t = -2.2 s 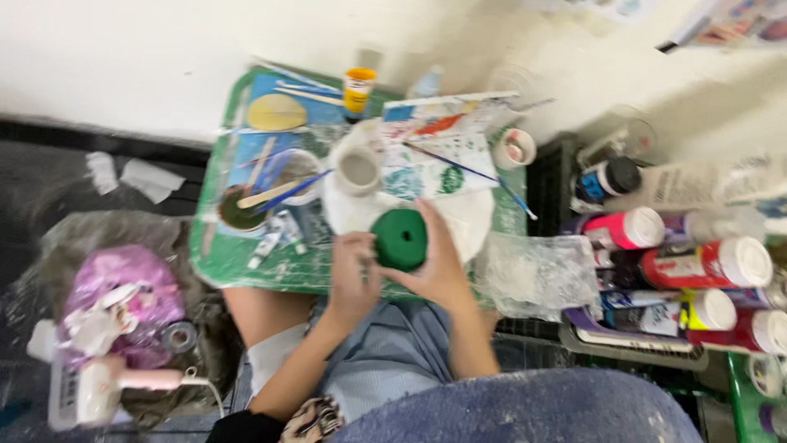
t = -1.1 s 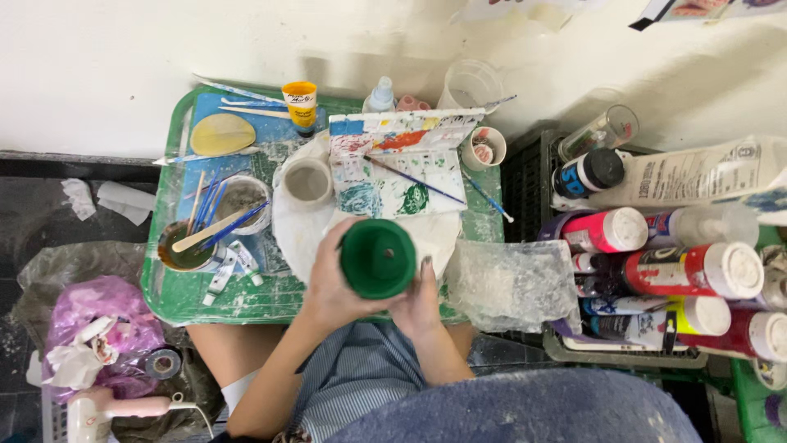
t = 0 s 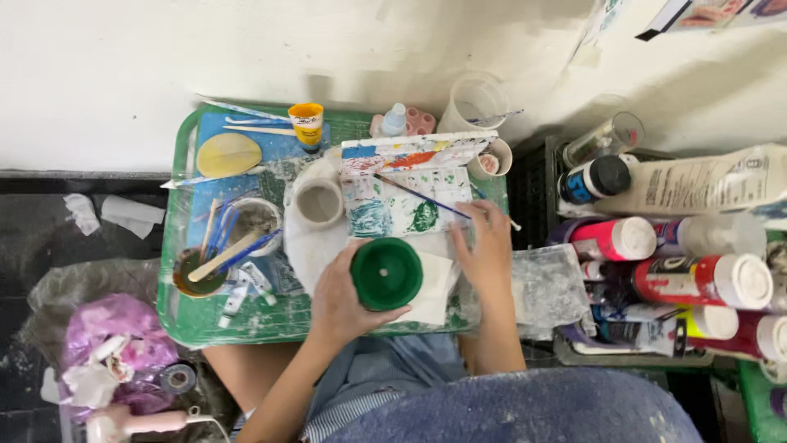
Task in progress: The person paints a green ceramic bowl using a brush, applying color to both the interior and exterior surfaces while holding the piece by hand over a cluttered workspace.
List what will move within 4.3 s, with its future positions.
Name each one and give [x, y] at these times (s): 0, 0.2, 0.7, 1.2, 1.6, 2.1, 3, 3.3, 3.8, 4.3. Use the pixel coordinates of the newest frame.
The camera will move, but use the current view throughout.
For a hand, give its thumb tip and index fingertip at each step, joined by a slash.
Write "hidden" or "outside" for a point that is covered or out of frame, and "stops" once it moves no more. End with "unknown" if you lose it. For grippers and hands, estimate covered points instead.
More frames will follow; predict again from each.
green ceramic bowl: [386, 274] [381, 269] [357, 264] [331, 265] stops
blue-handled paintbrush: [423, 197] [423, 197] [428, 217] [219, 264] [210, 297] [303, 319] [446, 300] [449, 306] [448, 302] [459, 302]
round white turntable: [375, 230] [375, 230] [375, 230] [375, 230] [375, 230] [375, 230] [375, 230] [355, 242] stops
left hand: [406, 307]/[361, 242] [404, 303]/[357, 238] [381, 316]/[332, 240] [205, 313]/[171, 304] [164, 289]/[141, 266] [171, 298]/[150, 283] [303, 326]/[300, 313] [328, 306]/[277, 265] [318, 313]/[281, 280] [315, 307]/[282, 284]
right hand: [457, 226]/[464, 208] [452, 219]/[459, 205] [478, 238]/[478, 236] [252, 266]/[251, 255] [233, 288]/[231, 280] [351, 317]/[339, 311] [478, 325]/[468, 312] [479, 320]/[472, 311] [442, 290]/[434, 292] [450, 290]/[438, 293]

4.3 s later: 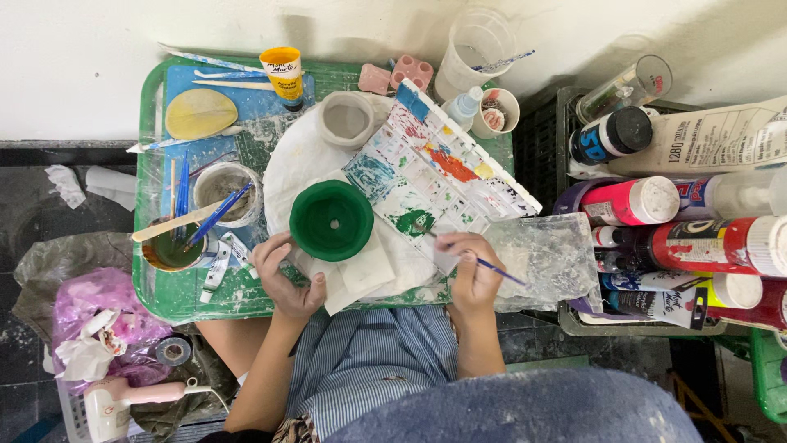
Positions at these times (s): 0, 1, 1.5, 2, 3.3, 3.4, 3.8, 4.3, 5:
blue-handled paintbrush: [476, 260] [475, 245] [479, 242] [462, 250] [478, 246] [462, 252] [504, 264] [432, 242] [430, 238]
left hand: [320, 269]/[283, 246] [309, 260]/[286, 245] [305, 257]/[286, 244] [303, 255]/[287, 243] [299, 255]/[281, 243] [299, 255]/[281, 244] [311, 255]/[286, 226] [310, 260]/[298, 234] [321, 259]/[319, 237]
right hand: [466, 248]/[453, 252] [469, 235]/[454, 239] [482, 232]/[463, 237] [468, 245]/[455, 255] [485, 243]/[469, 245] [458, 251]/[443, 256] [504, 258]/[500, 252] [415, 240]/[428, 234] [415, 232]/[412, 232]

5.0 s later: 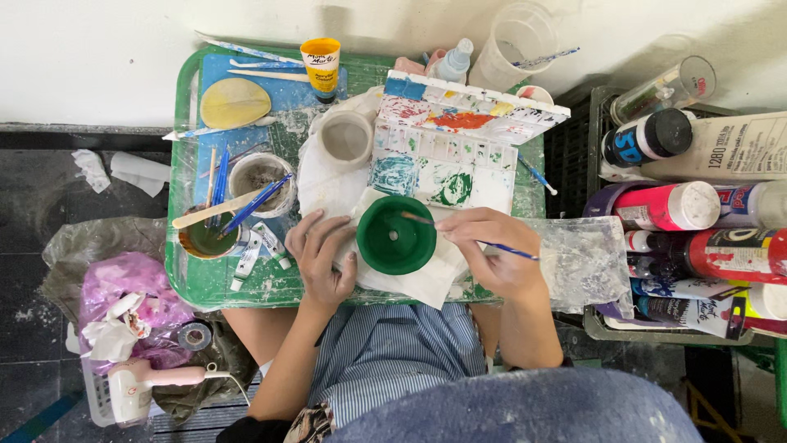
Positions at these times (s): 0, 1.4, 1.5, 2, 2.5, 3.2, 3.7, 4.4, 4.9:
blue-handled paintbrush: [471, 237] [445, 233] [478, 214] [470, 196] [473, 201] [521, 253] [500, 239] [527, 232] [459, 243]
right hand: [455, 231]/[454, 231] [430, 227]/[442, 228] [456, 209]/[471, 206] [456, 192]/[475, 188] [459, 197]/[474, 197] [511, 245]/[530, 243] [493, 231]/[494, 228] [542, 227]/[526, 221] [437, 235]/[443, 230]

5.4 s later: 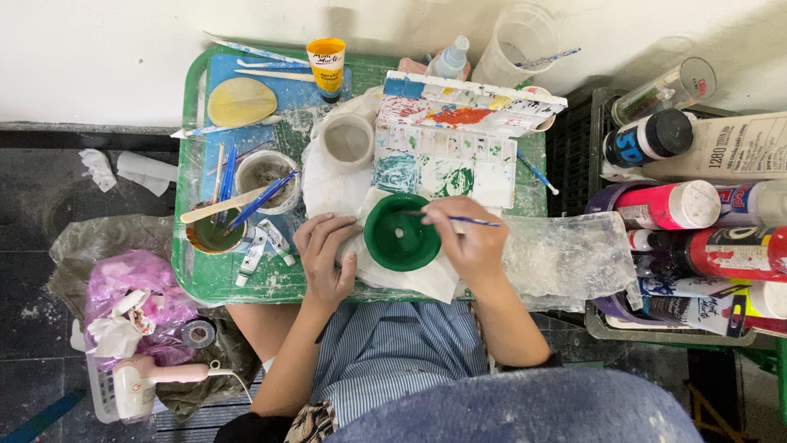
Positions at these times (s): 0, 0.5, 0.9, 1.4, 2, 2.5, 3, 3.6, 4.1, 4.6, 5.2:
blue-handled paintbrush: [450, 218] [464, 224] [458, 230] [458, 235] [468, 237] [464, 219] [490, 232] [473, 240] [402, 262] [241, 260] [456, 245]
left hand: [356, 250]/[356, 228] [357, 249]/[356, 229] [358, 248]/[356, 228] [358, 251]/[357, 229] [358, 251]/[356, 229] [365, 253]/[360, 230] [364, 251]/[350, 223] [365, 254]/[350, 227] [284, 296]/[288, 285] [185, 342]/[193, 325] [323, 274]/[319, 266]
right hand: [432, 210]/[433, 212] [459, 213]/[451, 218] [447, 224]/[446, 231] [448, 227]/[444, 233] [454, 224]/[451, 233] [459, 210]/[449, 220] [482, 228]/[473, 226] [465, 236]/[459, 230] [429, 281]/[401, 262] [242, 264]/[223, 253] [471, 244]/[463, 241]

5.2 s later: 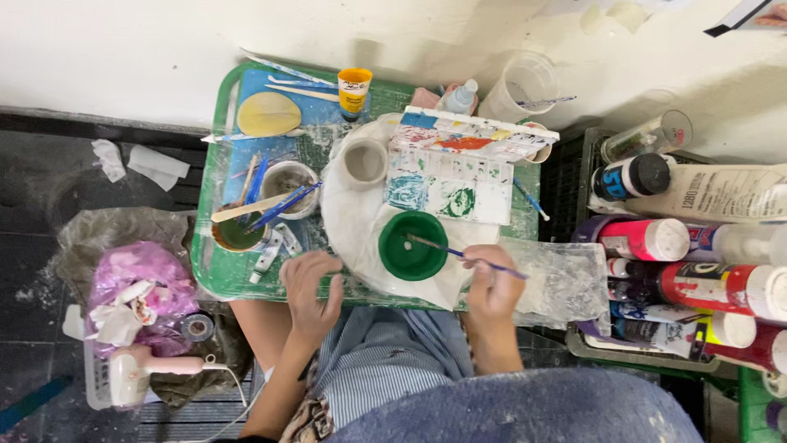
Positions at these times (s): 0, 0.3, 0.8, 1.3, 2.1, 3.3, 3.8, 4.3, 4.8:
blue-handled paintbrush: [465, 256] [443, 265] [442, 254] [463, 253] [444, 248] [433, 272] [446, 271] [472, 282] [436, 284]
left hand: [337, 275]/[334, 267] [343, 257]/[341, 247] [363, 262]/[352, 237] [371, 269]/[355, 225] [364, 258]/[357, 229] stops
right hand: [480, 256]/[471, 253] [444, 260]/[439, 259] [449, 249]/[443, 249] [469, 251]/[459, 246] [459, 254]/[448, 248] [449, 269]/[434, 267] [465, 275]/[449, 272] [477, 277]/[458, 277] [452, 282]/[437, 280]

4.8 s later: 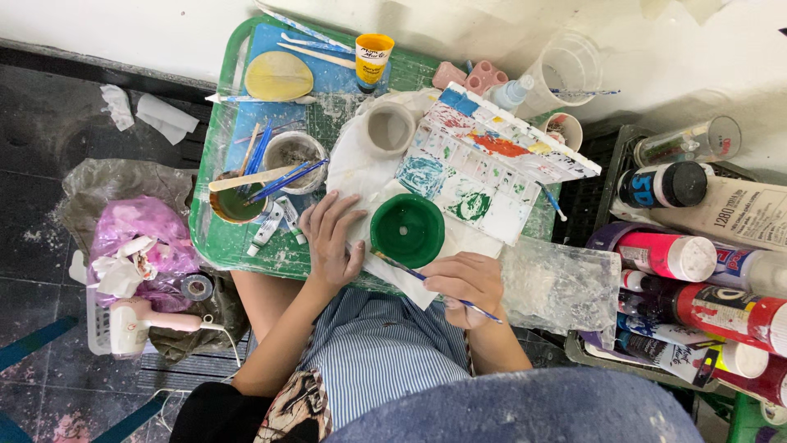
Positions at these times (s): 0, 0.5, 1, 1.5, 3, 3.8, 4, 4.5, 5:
blue-handled paintbrush: [437, 287] [469, 268] [511, 282] [528, 283] [531, 314] [493, 271] [513, 261] [504, 260] [521, 226]
left hand: [364, 240]/[360, 210] [366, 240]/[362, 211] [368, 239]/[364, 214] [368, 240]/[364, 214] [402, 272]/[383, 219] [415, 293]/[412, 253] [415, 292]/[412, 253] [415, 285]/[414, 251] [414, 284]/[412, 251]
right hand: [455, 288]/[439, 280] [484, 274]/[459, 268] [529, 287]/[518, 279] [556, 290]/[539, 282] [541, 313]/[546, 316] [483, 267]/[477, 265] [503, 258]/[491, 255] [500, 255]/[487, 255] [522, 222]/[508, 228]

